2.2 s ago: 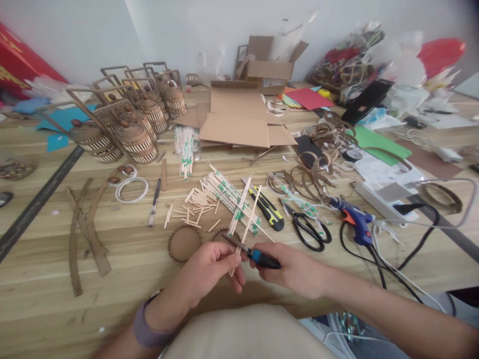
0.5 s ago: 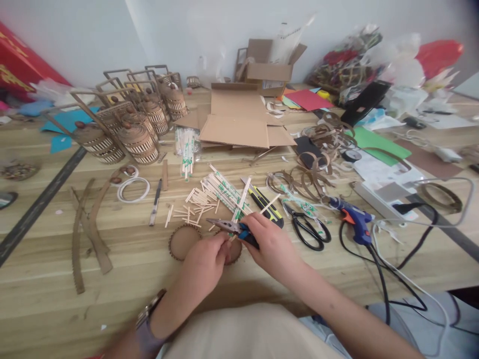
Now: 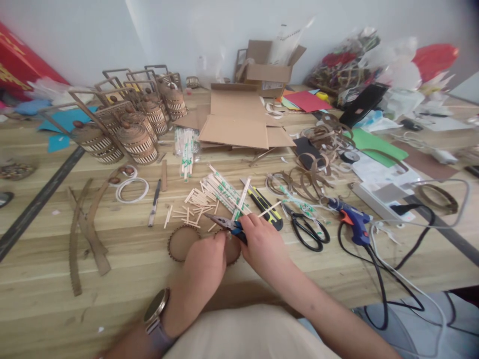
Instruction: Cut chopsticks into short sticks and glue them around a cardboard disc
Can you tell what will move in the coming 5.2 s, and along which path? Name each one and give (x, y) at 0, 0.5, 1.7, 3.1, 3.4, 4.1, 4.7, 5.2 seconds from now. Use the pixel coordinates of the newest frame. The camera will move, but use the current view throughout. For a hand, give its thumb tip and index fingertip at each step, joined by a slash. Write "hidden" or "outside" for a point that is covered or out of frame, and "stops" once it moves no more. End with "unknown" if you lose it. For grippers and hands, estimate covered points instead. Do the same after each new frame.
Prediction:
blue and black pliers: (235, 227) (233, 228) (239, 232) (266, 257) (258, 259) (253, 256) stops
wooden chopstick: (262, 213) (259, 214) (238, 232) (229, 224) (239, 231) (245, 234) stops
bunch of short wooden sticks: hidden hidden (228, 248) (222, 248) (229, 257) (233, 260) (233, 256) (232, 253)
left hand: (220, 241)/(225, 244) (221, 240)/(223, 247) (241, 236)/(239, 248) (234, 239)/(234, 245) (242, 249)/(241, 260) (246, 253)/(248, 271) (245, 254)/(241, 270) (243, 249)/(241, 268)
right hand: (244, 236)/(240, 230) (242, 232)/(236, 228) (236, 241)/(230, 227) (262, 271)/(263, 271) (254, 277)/(255, 276) (251, 277)/(245, 278) (246, 273)/(244, 277) (253, 278)/(243, 270)

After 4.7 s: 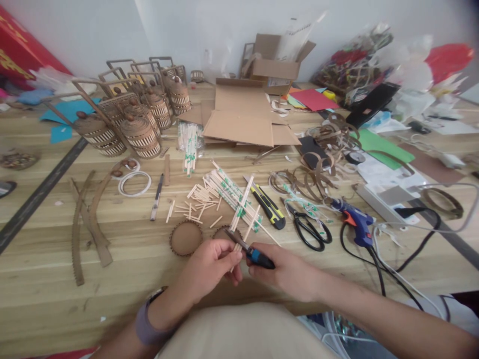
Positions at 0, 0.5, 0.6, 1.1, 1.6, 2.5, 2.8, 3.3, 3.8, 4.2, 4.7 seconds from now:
blue and black pliers: (254, 255) (253, 254) (253, 254) (251, 251) (246, 230) (238, 226) (236, 225) (234, 224) (249, 227) (239, 230) (241, 232)
wooden chopstick: (249, 231) (248, 230) (248, 230) (245, 222) (243, 231) (247, 222) (246, 221) (246, 221) (236, 239) (233, 239) (232, 241)
bunch of short wooden sticks: (236, 252) (235, 249) (235, 249) (231, 243) hidden hidden hidden hidden (219, 230) (226, 241) (226, 246)
left hand: (248, 251)/(243, 267) (246, 246)/(243, 264) (245, 246)/(245, 265) (239, 241)/(236, 258) (230, 241)/(229, 259) (218, 239)/(221, 242) (217, 238)/(219, 243) (219, 236)/(220, 244) (229, 227)/(227, 241) (241, 234)/(237, 247) (241, 238)/(237, 251)
right hand: (248, 269)/(246, 273) (255, 275)/(245, 266) (257, 274)/(250, 269) (250, 267)/(245, 266) (250, 236)/(240, 227) (239, 231)/(239, 225) (237, 230)/(238, 225) (235, 227)/(237, 223) (239, 234)/(242, 234) (236, 235)/(230, 226) (237, 238)/(229, 226)

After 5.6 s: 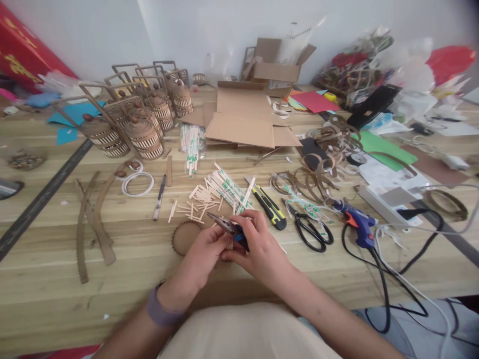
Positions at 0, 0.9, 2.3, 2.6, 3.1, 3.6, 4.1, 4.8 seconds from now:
blue and black pliers: (237, 233) (258, 253) (256, 252) (254, 251) (254, 252) (263, 240) (244, 234) (252, 223)
wooden chopstick: hidden (240, 240) (246, 237) (245, 237) (245, 237) (227, 226) (232, 235) (234, 227)
bunch of short wooden sticks: hidden (232, 251) (236, 249) (235, 247) (237, 245) (219, 234) (219, 232) (219, 229)
left hand: (242, 233)/(239, 239) (247, 243)/(243, 259) (251, 248)/(242, 263) (248, 241)/(241, 260) (247, 243)/(239, 263) (228, 233)/(226, 247) (222, 243)/(231, 241) (226, 228)/(225, 245)
right hand: (227, 252)/(228, 221) (257, 270)/(249, 265) (250, 263)/(249, 270) (248, 266)/(247, 269) (249, 263)/(248, 267) (254, 246)/(254, 248) (247, 239)/(241, 235) (244, 227)/(246, 229)

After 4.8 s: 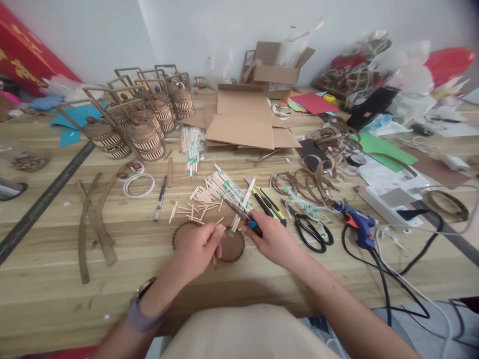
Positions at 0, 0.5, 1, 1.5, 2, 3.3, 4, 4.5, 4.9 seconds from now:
blue and black pliers: (252, 223) (249, 227) (247, 233) (263, 224) (263, 220) (251, 231) (268, 254) (260, 253) (258, 252)
bunch of short wooden sticks: (219, 229) (231, 241) (230, 240) (216, 228) (197, 210) hidden hidden hidden hidden
wooden chopstick: hidden hidden hidden hidden hidden (230, 201) (231, 210) (250, 223) (253, 225)
small bunch of short wooden sticks: hidden hidden hidden hidden hidden (232, 234) (228, 240) (238, 255) (239, 257)
left hand: (226, 228)/(225, 245) (244, 232)/(243, 243) (240, 229)/(240, 240) (227, 218)/(225, 229) (207, 203)/(206, 206) (243, 223)/(242, 231) (239, 234)/(238, 240) (250, 251)/(253, 260) (252, 251)/(254, 264)
right hand: (244, 227)/(246, 229) (240, 240)/(238, 229) (234, 248)/(234, 225) (252, 230)/(251, 220) (266, 226)/(262, 220) (238, 244)/(240, 219) (261, 266)/(259, 266) (258, 269)/(254, 267) (260, 269)/(254, 268)

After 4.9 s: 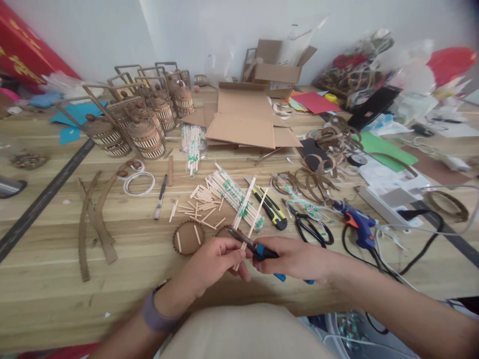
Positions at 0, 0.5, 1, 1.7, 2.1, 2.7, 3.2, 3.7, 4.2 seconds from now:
blue and black pliers: (259, 251) (259, 252) (257, 251) (257, 251) (255, 246) (252, 230) (246, 227) (251, 222) (246, 233)
wooden chopstick: (254, 224) (255, 225) (255, 224) (257, 224) (257, 218) (270, 218) (268, 219) (261, 215) (253, 224)
small bunch of short wooden sticks: (239, 256) (240, 257) (240, 253) (241, 250) (239, 245) hidden hidden hidden (228, 240)
left hand: (253, 250)/(254, 263) (254, 251)/(252, 268) (251, 251)/(245, 266) (250, 247)/(244, 269) (244, 243)/(240, 260) (228, 239)/(235, 246) (219, 241)/(229, 242) (227, 234)/(227, 247) (242, 232)/(240, 247)
right hand: (260, 268)/(254, 267) (262, 270)/(254, 269) (250, 262)/(249, 264) (255, 266)/(255, 263) (248, 258)/(248, 260) (248, 232)/(246, 227) (247, 230)/(247, 228) (243, 225)/(245, 226) (245, 240)/(232, 219)

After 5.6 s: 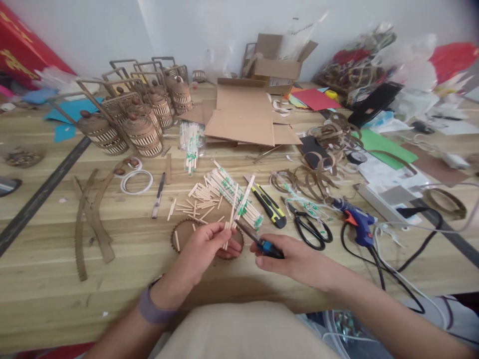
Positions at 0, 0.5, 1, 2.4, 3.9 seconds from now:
blue and black pliers: (266, 247) (258, 245) (257, 244) (255, 247) (253, 231)
wooden chopstick: (232, 213) (246, 226) (248, 228) (248, 228) (244, 227)
small bunch of short wooden sticks: (226, 235) (235, 248) (236, 248) (238, 244) (232, 239)
left hand: (237, 228)/(236, 236) (249, 241)/(246, 253) (250, 242)/(247, 257) (248, 243)/(240, 261) (241, 238)/(234, 255)
right hand: (254, 258)/(252, 255) (254, 261)/(249, 265) (252, 260)/(250, 265) (252, 262)/(248, 263) (251, 234)/(242, 227)

